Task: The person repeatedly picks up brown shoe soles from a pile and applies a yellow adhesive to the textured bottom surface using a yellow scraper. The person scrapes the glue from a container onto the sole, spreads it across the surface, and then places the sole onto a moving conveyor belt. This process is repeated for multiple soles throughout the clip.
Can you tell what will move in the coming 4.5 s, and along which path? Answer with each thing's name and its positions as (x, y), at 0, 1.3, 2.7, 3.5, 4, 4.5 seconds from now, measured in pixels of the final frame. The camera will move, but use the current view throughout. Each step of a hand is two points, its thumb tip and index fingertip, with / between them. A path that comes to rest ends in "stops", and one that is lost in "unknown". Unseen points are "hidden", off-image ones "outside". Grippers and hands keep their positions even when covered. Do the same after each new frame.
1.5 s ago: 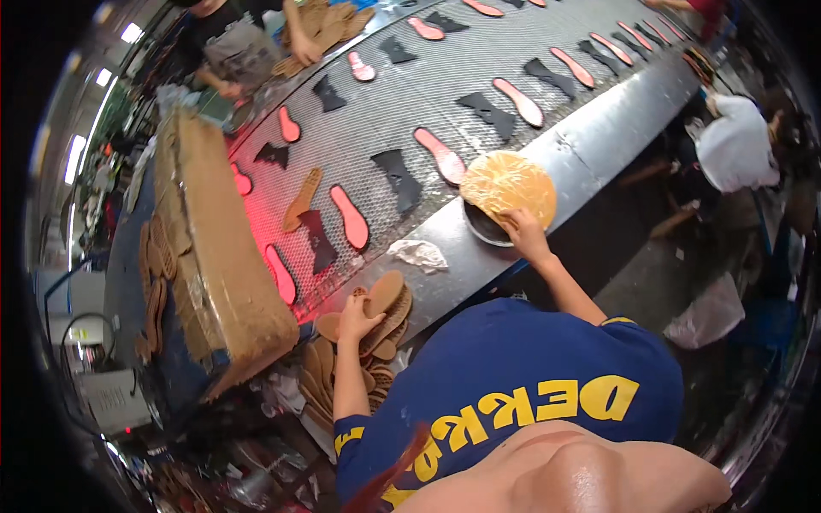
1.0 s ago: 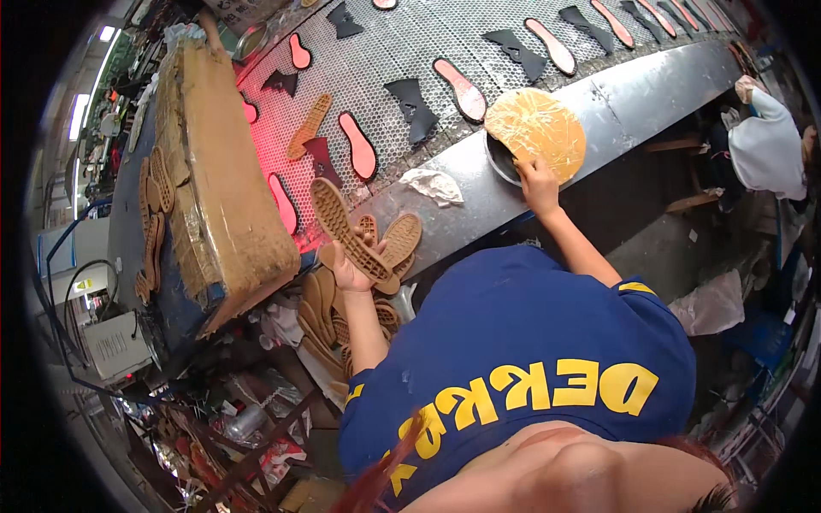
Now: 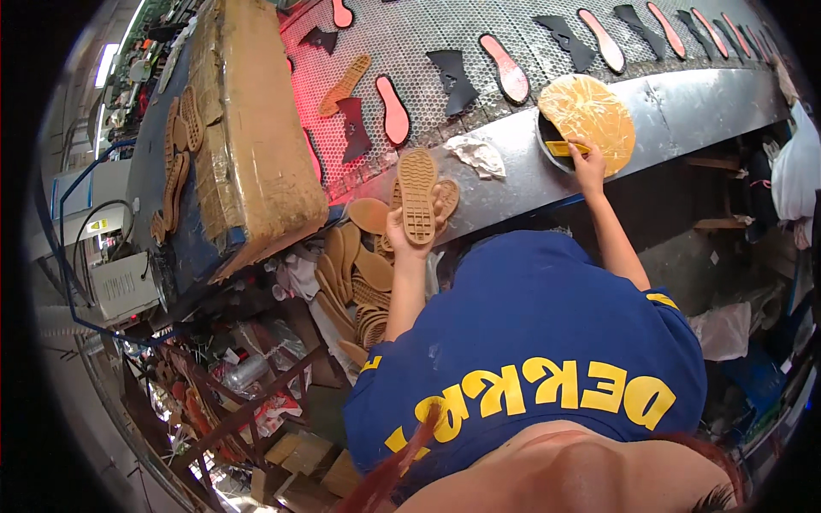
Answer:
yellow glue scraper brush: (564, 149) (495, 106) (460, 204) (466, 213) (467, 229) (480, 221)
brown rubber shoe sole: (417, 196) (476, 158) (437, 177) (443, 180) (446, 181) (466, 187)
left hand: (401, 208)/(425, 182) (421, 206)/(478, 155) (376, 193)/(439, 165) (376, 186)/(444, 163) (368, 191)/(442, 161) (382, 179)/(462, 164)
right hand: (570, 143)/(572, 139) (499, 138)/(508, 112) (487, 220)/(480, 207) (494, 232)/(489, 217) (500, 240)/(493, 226) (512, 220)/(502, 211)

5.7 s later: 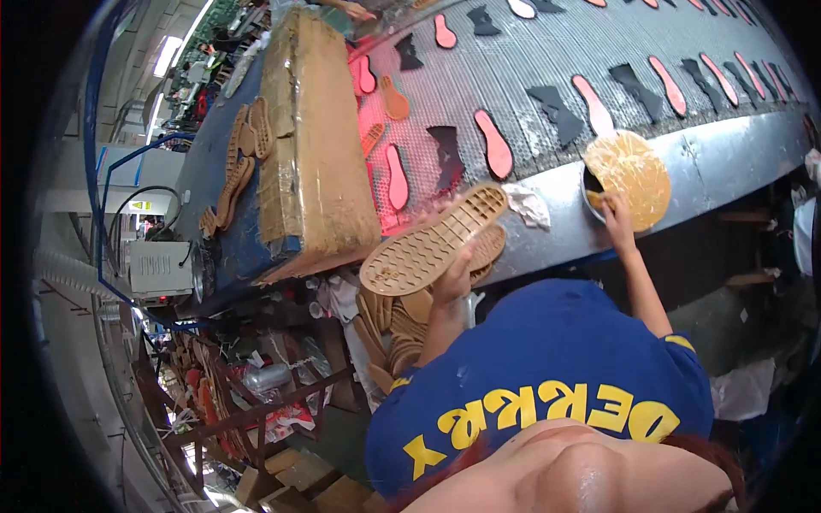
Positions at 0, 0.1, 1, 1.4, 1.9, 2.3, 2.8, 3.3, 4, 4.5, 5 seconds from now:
yellow glue scraper brush: (597, 199) (597, 193) (523, 230) (536, 210) (516, 222) (482, 253) (475, 267) (478, 272) (497, 267) (561, 178) (567, 173)
brown rubber shoe sole: (432, 241) (435, 246) (471, 263) (479, 267) (482, 255) (474, 253) (481, 246) (494, 253) (507, 238) (500, 224) (507, 234)
left hand: (469, 244)/(425, 208) (469, 251)/(426, 217) (506, 267)/(456, 236) (501, 270)/(457, 247) (499, 254)/(486, 209) (452, 219)/(467, 194) (475, 224)/(477, 203) (525, 245)/(520, 214) (520, 237)/(533, 210) (474, 218)/(502, 181) (467, 195)/(521, 182)
right hand: (604, 200)/(602, 196) (610, 195)/(606, 192) (541, 273)/(546, 240) (540, 242)/(551, 221) (523, 263)/(536, 240) (498, 290)/(505, 268) (491, 305)/(498, 281) (498, 320)/(500, 289) (529, 295)/(530, 277) (577, 187)/(578, 168) (571, 183)/(577, 174)

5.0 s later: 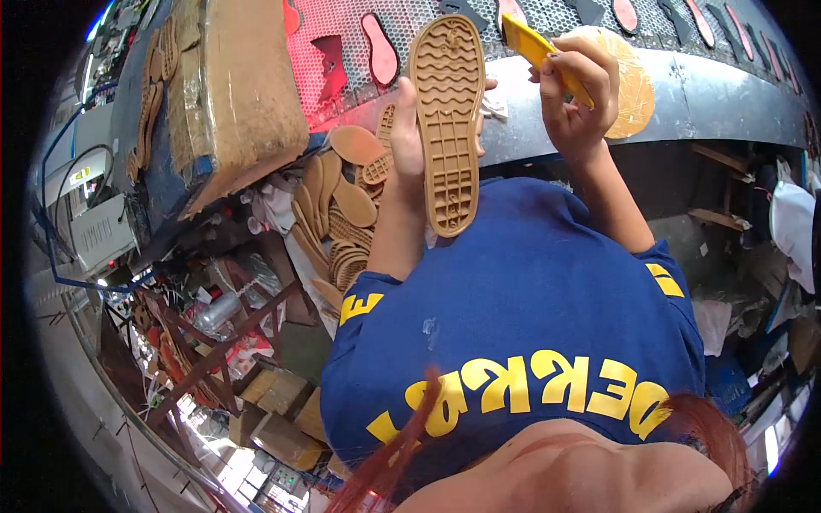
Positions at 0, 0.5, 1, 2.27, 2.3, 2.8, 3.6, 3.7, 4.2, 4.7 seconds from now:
yellow glue scraper brush: (539, 53) (511, 50) (519, 71) (438, 155) (451, 133) (594, 66) (601, 85) (605, 91) (596, 92) (570, 89)
brown rubber shoe sole: (448, 123) (439, 129) (408, 141) (381, 117) (381, 117) outside (296, 25) stops
brown rubber shoe sole: (380, 168) (380, 168) (380, 168) (380, 168) (380, 168) (389, 157) (406, 139) (387, 110) (428, 104) (416, 112)
left hand: (396, 75)/(473, 60) (411, 65)/(489, 70) (393, 69)/(468, 64) (383, 78)/(433, 59) (384, 81)/(433, 63) outside (436, 145)/(410, 116) (430, 120)/(405, 106) (404, 98)/(421, 98) (430, 140)/(433, 111)
right hand: (543, 67)/(555, 56) (511, 59)/(520, 50) (541, 85)/(554, 64) (466, 143)/(444, 130) (467, 139)/(449, 125) (609, 61)/(603, 54) (603, 81)/(603, 74) (607, 86)/(608, 80) (599, 94)/(598, 86) (567, 96)/(566, 89)

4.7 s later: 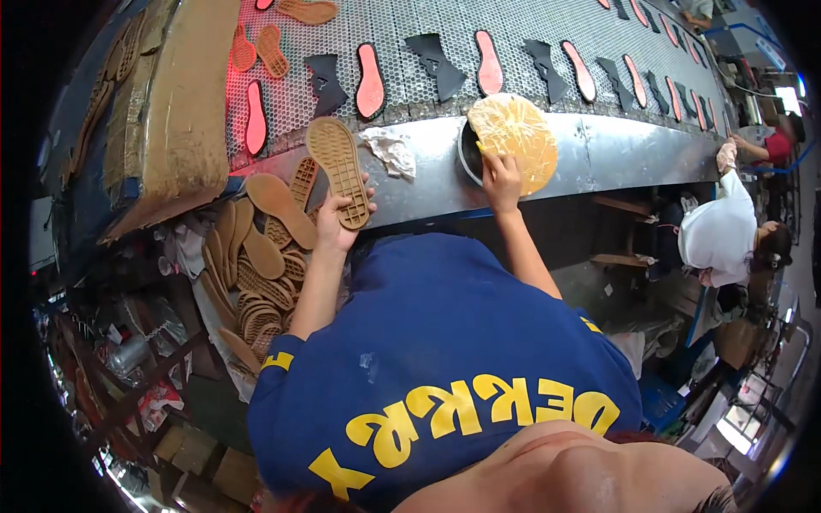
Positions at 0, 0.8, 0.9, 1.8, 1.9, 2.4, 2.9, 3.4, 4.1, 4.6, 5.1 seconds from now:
yellow glue scraper brush: (488, 154) (486, 161) (490, 156) (440, 96) (437, 99) (431, 106) (420, 136) (418, 154) (408, 191) (408, 177) (408, 219)
brown rubber shoe sole: (339, 171) (373, 152) (380, 151) (405, 158) (405, 159) (400, 164) (395, 161) (395, 154) (388, 136) (385, 142) (390, 151)
left hand: (346, 198)/(352, 168) (323, 177)/(364, 143) (319, 175)/(370, 141) (326, 173)/(394, 139) (328, 174)/(396, 140) (317, 178)/(388, 144) (315, 169)/(390, 142) (322, 159)/(390, 132) (321, 150)/(375, 123) (310, 155)/(371, 122) (318, 150)/(385, 126)
right hand: (484, 161)/(484, 154) (492, 159)/(493, 154) (500, 156)/(500, 151) (451, 123)/(457, 103) (450, 124)/(454, 105) (456, 134)/(452, 114) (455, 155)/(446, 140) (451, 175)/(443, 157) (438, 214)/(434, 192) (418, 206)/(428, 180) (427, 243)/(426, 218)

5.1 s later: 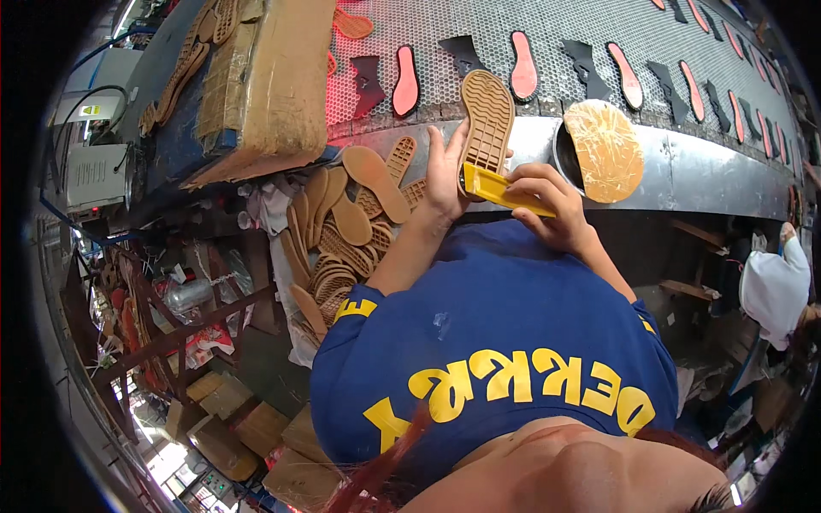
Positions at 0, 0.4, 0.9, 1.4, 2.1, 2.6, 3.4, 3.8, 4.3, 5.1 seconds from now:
yellow glue scraper brush: (498, 189) (510, 193) (523, 193) (602, 135) (568, 159) (560, 154) (553, 129) (528, 130) (494, 135) (451, 171)
brown rubber shoe sole: (485, 133) (507, 142) (529, 167) (527, 133) (421, 145) (419, 135) (438, 150) (435, 163) (441, 155) (460, 149)
left hand: (422, 124)/(481, 113) (434, 120)/(502, 127) (470, 114)/(542, 156) (444, 100)/(523, 116) (459, 153)/(432, 112) (441, 156)/(410, 103) (469, 176)/(465, 108) (468, 177)/(477, 119) (420, 136)/(438, 103) (444, 134)/(463, 113)
right hand: (511, 213)/(513, 189) (532, 214)/(528, 191) (564, 201)/(548, 186) (640, 151)/(629, 138) (561, 167)/(563, 161) (560, 167)/(556, 160) (571, 169)/(565, 142) (527, 171)/(539, 143) (487, 184)/(506, 149) (459, 236)/(471, 192)

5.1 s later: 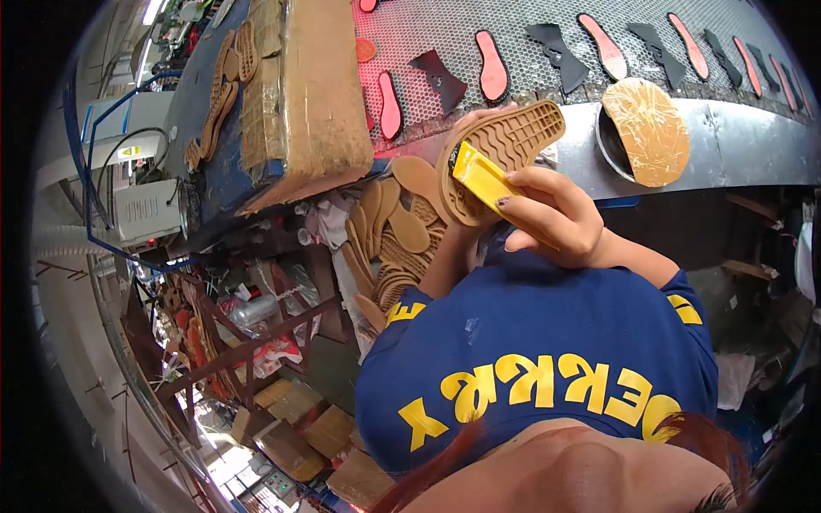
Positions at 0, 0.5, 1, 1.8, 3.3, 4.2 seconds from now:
yellow glue scraper brush: (488, 182) (485, 190) (562, 120) (512, 133) (618, 148) (618, 153)
brown rubber shoe sole: (498, 154) (520, 156) (488, 143) (494, 145) (376, 27) (376, 27)
brown rubber shoe sole: (419, 182) (419, 182) (419, 182) (419, 182) (416, 180) (454, 157)
left hand: (478, 142)/(495, 116) (488, 135)/(524, 126) (450, 124)/(481, 96) (456, 103)/(515, 96) (467, 188)/(421, 171) (448, 166)/(467, 154)
right hand: (503, 246)/(510, 201) (519, 249)/(511, 207) (582, 138)/(596, 125) (532, 147)/(519, 134) (625, 148)/(622, 142) (615, 159)/(615, 152)

